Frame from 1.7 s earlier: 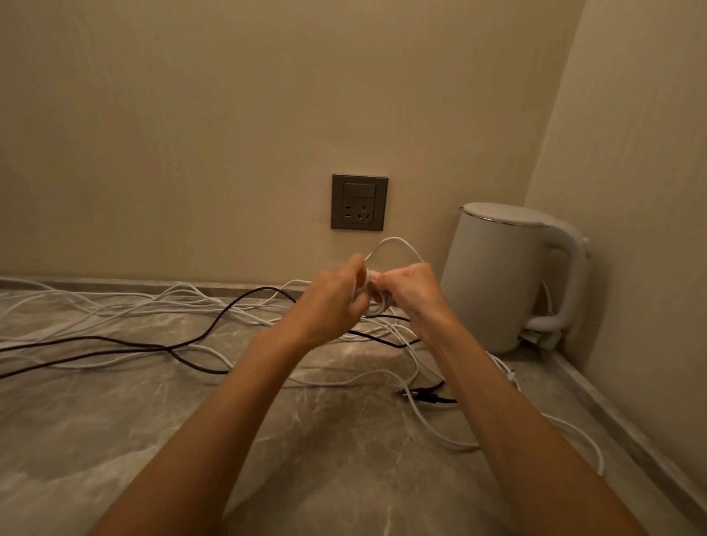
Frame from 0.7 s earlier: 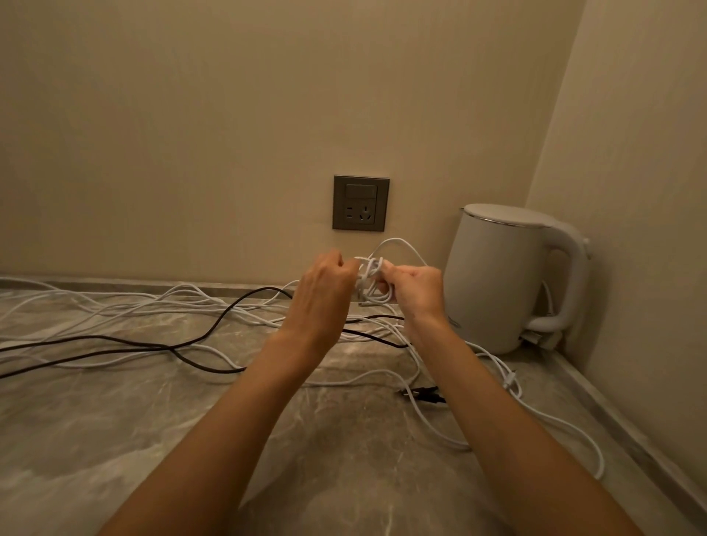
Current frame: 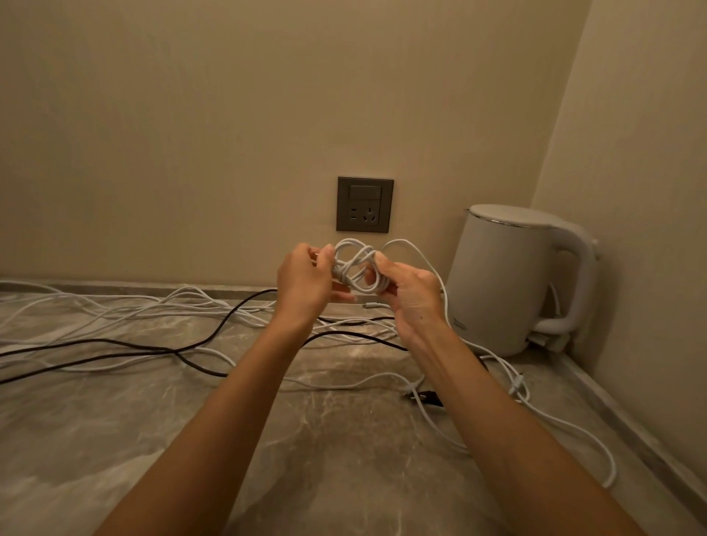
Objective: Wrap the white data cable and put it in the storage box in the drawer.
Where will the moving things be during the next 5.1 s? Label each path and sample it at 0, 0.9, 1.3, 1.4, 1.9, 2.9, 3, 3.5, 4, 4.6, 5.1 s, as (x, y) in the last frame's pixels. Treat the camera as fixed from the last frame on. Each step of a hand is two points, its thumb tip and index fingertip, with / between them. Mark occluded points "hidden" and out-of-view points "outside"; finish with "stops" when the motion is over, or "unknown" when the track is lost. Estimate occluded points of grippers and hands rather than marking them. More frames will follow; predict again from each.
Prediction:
white data cable: (357, 266) (340, 275) (354, 286) (354, 288) (324, 297) hidden hidden hidden hidden hidden hidden
left hand: (330, 244)/(333, 255) (324, 268)/(329, 267) (338, 276)/(344, 286) (335, 276)/(342, 286) (312, 284)/(315, 292) unknown
right hand: (371, 256)/(366, 263) (365, 277)/(352, 265) (364, 284)/(360, 300) (365, 284)/(364, 307) (339, 297)/(340, 297) unknown

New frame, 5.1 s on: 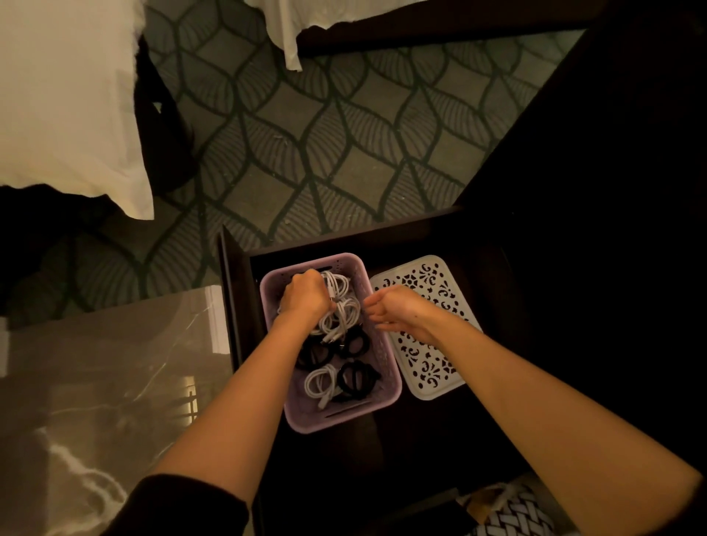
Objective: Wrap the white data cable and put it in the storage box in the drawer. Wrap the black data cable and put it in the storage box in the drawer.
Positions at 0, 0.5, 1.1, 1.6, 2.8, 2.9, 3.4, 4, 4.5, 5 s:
left hand: (336, 305)/(322, 295) (320, 305)/(320, 301) (329, 301)/(320, 295) outside/(669, 64) unknown
right hand: (380, 310)/(362, 308) (370, 331)/(345, 314) (378, 310)/(365, 309) outside unknown

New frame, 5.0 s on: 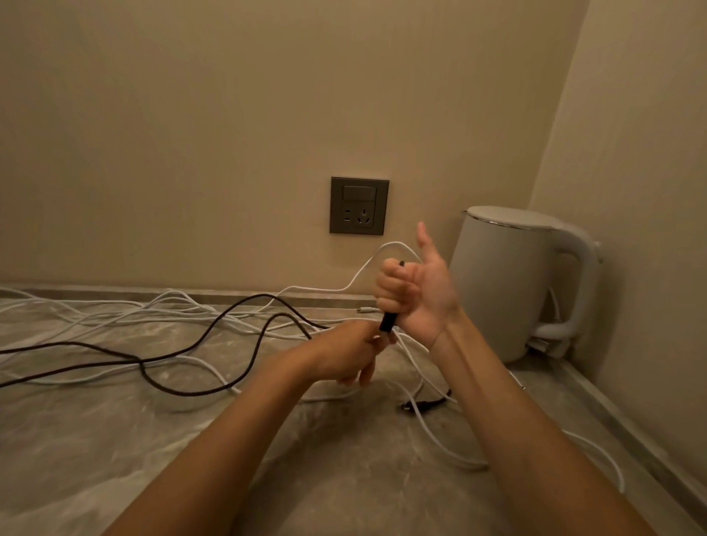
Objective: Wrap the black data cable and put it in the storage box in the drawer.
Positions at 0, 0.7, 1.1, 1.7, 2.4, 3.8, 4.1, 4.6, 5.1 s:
black data cable: (387, 323) (378, 304) (366, 302) (389, 310) (386, 300) (385, 302) (397, 292) (387, 303) (373, 318)
left hand: (380, 337)/(394, 344) (372, 306)/(352, 320) (355, 269)/(336, 281) (370, 325)/(361, 352) (370, 339)/(362, 353) (357, 297)/(363, 313) (375, 337)/(375, 358) (374, 336)/(366, 347) (362, 285)/(352, 289)
right hand: (413, 226)/(405, 280) (391, 241)/(362, 300) (371, 245)/(370, 323) (439, 236)/(417, 283) (413, 241)/(373, 299) (424, 237)/(398, 283) (447, 237)/(407, 263) (413, 236)/(371, 291) (375, 248)/(360, 324)

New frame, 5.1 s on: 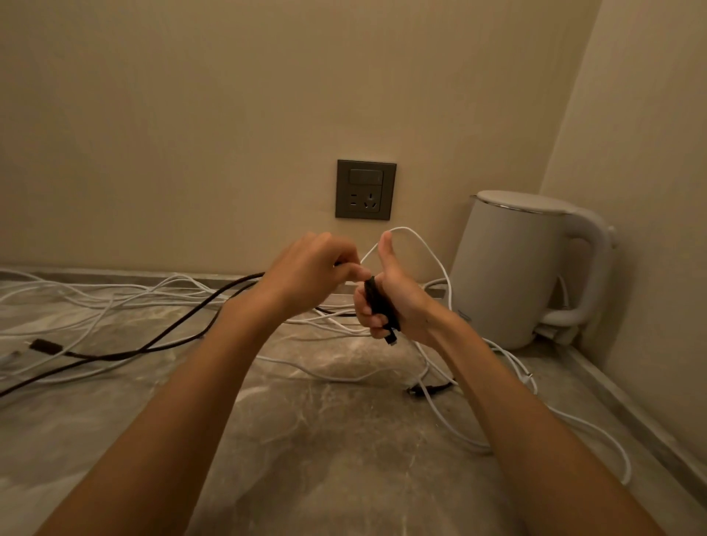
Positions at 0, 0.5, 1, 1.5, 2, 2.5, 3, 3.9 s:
black data cable: (379, 303) (382, 289) (376, 298) (358, 264) (343, 253) (355, 260) (396, 239) (371, 268)
left hand: (369, 269)/(359, 274) (370, 254)/(367, 283) (370, 247)/(365, 278) (337, 225)/(339, 245) (314, 213)/(326, 244) (331, 215)/(337, 235) (372, 273)/(368, 298) (361, 233)/(363, 246)
right hand: (382, 232)/(366, 308) (395, 222)/(394, 292) (402, 229)/(392, 281) (378, 241)/(367, 258) (365, 236)/(350, 252) (378, 241)/(369, 267) (416, 222)/(417, 229) (374, 243)/(364, 264)

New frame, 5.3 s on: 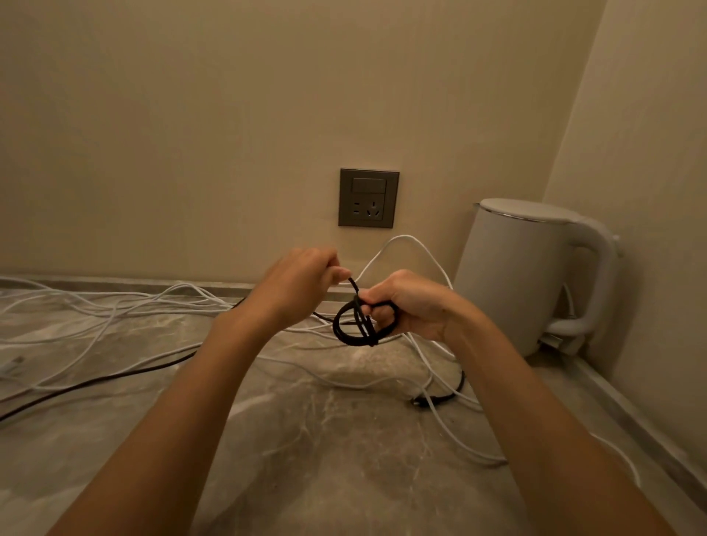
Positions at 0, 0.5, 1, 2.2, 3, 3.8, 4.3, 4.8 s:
black data cable: (363, 322) (392, 258) (395, 245) (377, 275) (387, 270) (383, 280) (379, 285) (378, 283)
left hand: (347, 265)/(339, 276) (373, 252)/(375, 278) (373, 283)/(386, 294) (378, 260)/(380, 276) (380, 295)/(384, 282) (374, 276)/(373, 257) (371, 274)/(367, 265) (354, 275)/(367, 271)
right hand: (358, 294)/(362, 308) (398, 242)/(387, 249) (410, 230)/(411, 233) (373, 234)/(350, 268) (387, 242)/(369, 267) (377, 253)/(364, 271) (372, 260)/(366, 282) (377, 256)/(357, 281)

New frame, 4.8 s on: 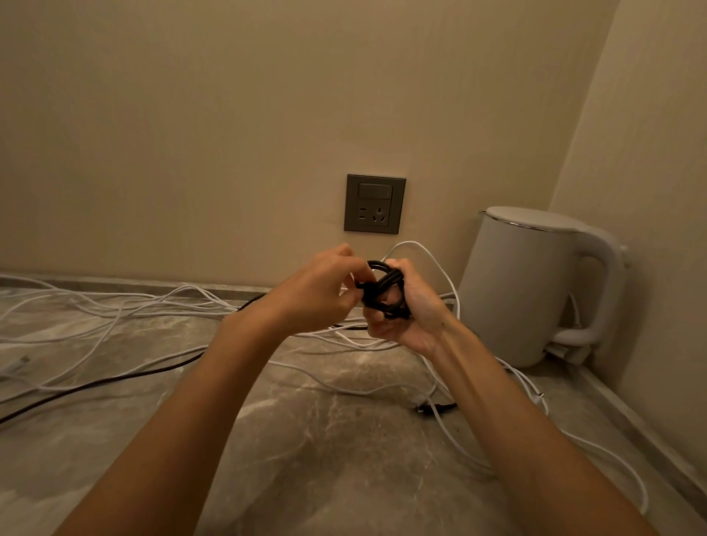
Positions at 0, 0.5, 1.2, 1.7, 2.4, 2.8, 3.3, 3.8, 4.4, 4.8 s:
black data cable: (383, 290) (379, 287) (348, 286) outside hidden hidden hidden hidden hidden hidden
left hand: (360, 281)/(373, 277) (349, 275)/(355, 272) (333, 269)/(336, 273) outside unknown
right hand: (383, 262)/(363, 287) (382, 260)/(363, 287) (370, 249)/(340, 284) (64, 355)/(49, 352) unknown

